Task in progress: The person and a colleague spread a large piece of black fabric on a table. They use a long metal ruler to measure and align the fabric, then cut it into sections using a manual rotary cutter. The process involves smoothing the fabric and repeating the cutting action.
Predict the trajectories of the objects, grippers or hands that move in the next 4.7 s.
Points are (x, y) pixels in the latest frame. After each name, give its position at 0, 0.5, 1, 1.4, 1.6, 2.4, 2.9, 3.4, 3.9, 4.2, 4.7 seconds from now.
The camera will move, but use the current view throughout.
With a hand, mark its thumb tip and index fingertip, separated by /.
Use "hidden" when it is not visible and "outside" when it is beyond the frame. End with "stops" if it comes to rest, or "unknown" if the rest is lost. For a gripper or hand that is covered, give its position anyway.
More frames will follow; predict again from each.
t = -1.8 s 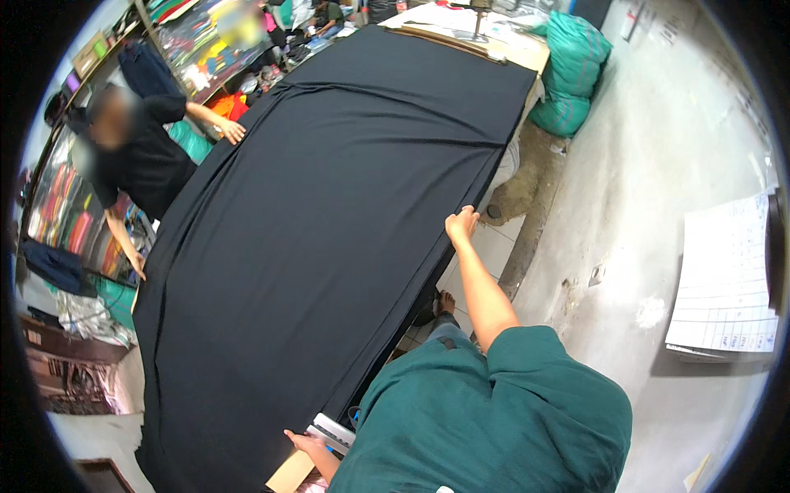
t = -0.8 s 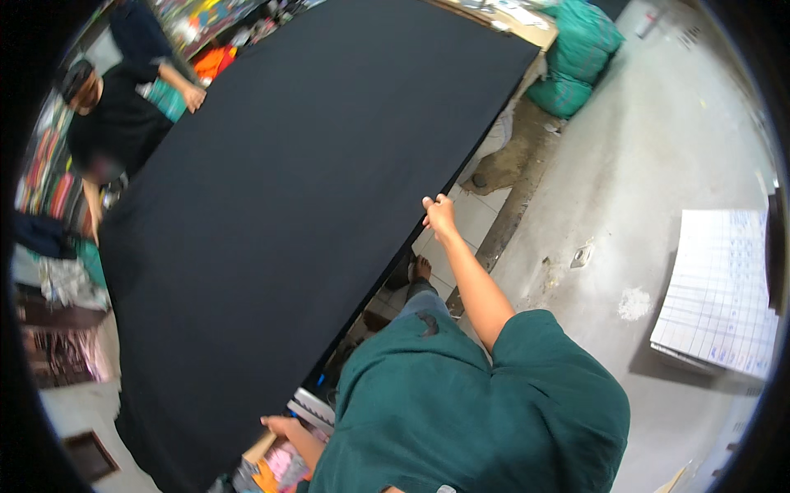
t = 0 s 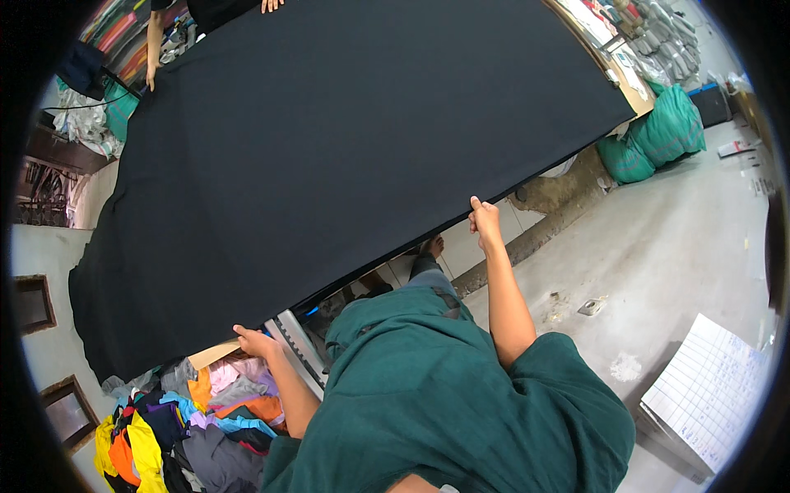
large black fabric: (333, 154) (321, 156) (347, 144) (333, 117) stops
left hand: (233, 326)/(251, 328) (236, 330)/(246, 331) (236, 331)/(244, 330) (406, 272)/(403, 270) (442, 270)/(439, 273) (422, 292)/(414, 291) (399, 294)/(394, 294) (324, 198)/(306, 238) (180, 287)/(187, 290) (268, 220)/(274, 244) (519, 210)/(511, 221)
right hand: (473, 195)/(474, 211) (475, 195)/(476, 211) (472, 201)/(472, 221) (502, 211)/(499, 227) (533, 234)/(524, 235) (542, 216)/(532, 215) (519, 212)/(506, 212) (548, 210)/(541, 208) (526, 197)/(525, 194) (527, 211)/(521, 216) (506, 245)/(501, 244)

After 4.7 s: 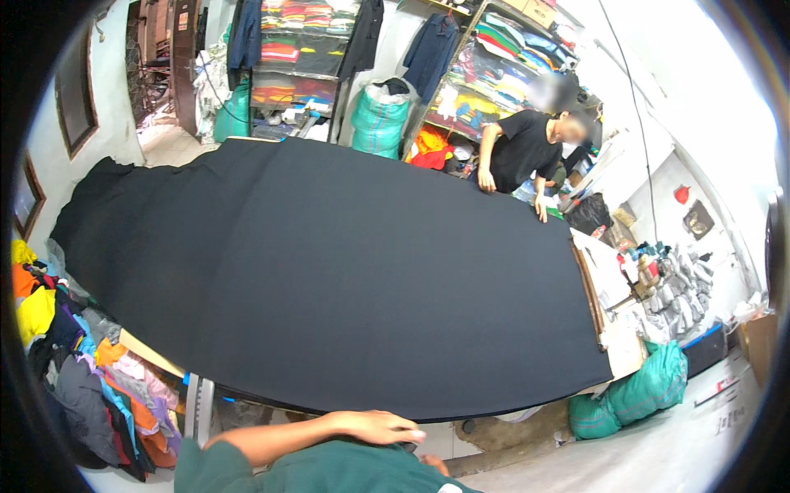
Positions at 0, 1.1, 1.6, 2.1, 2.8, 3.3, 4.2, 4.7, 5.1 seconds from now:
left hand: (420, 437)/(416, 442) outside outside (386, 445)/(385, 457) (242, 341)/(251, 346) (263, 349)/(271, 355) (285, 383)/(291, 385) (269, 377)/(276, 381) (231, 325)/(238, 319)
right hand: (421, 459)/(418, 457) (395, 465)/(391, 466) (420, 468)/(417, 468) (608, 425)/(615, 411) (601, 446)/(603, 428) (578, 486)/(578, 473) outside (514, 463)/(504, 462) (380, 364)/(377, 355)

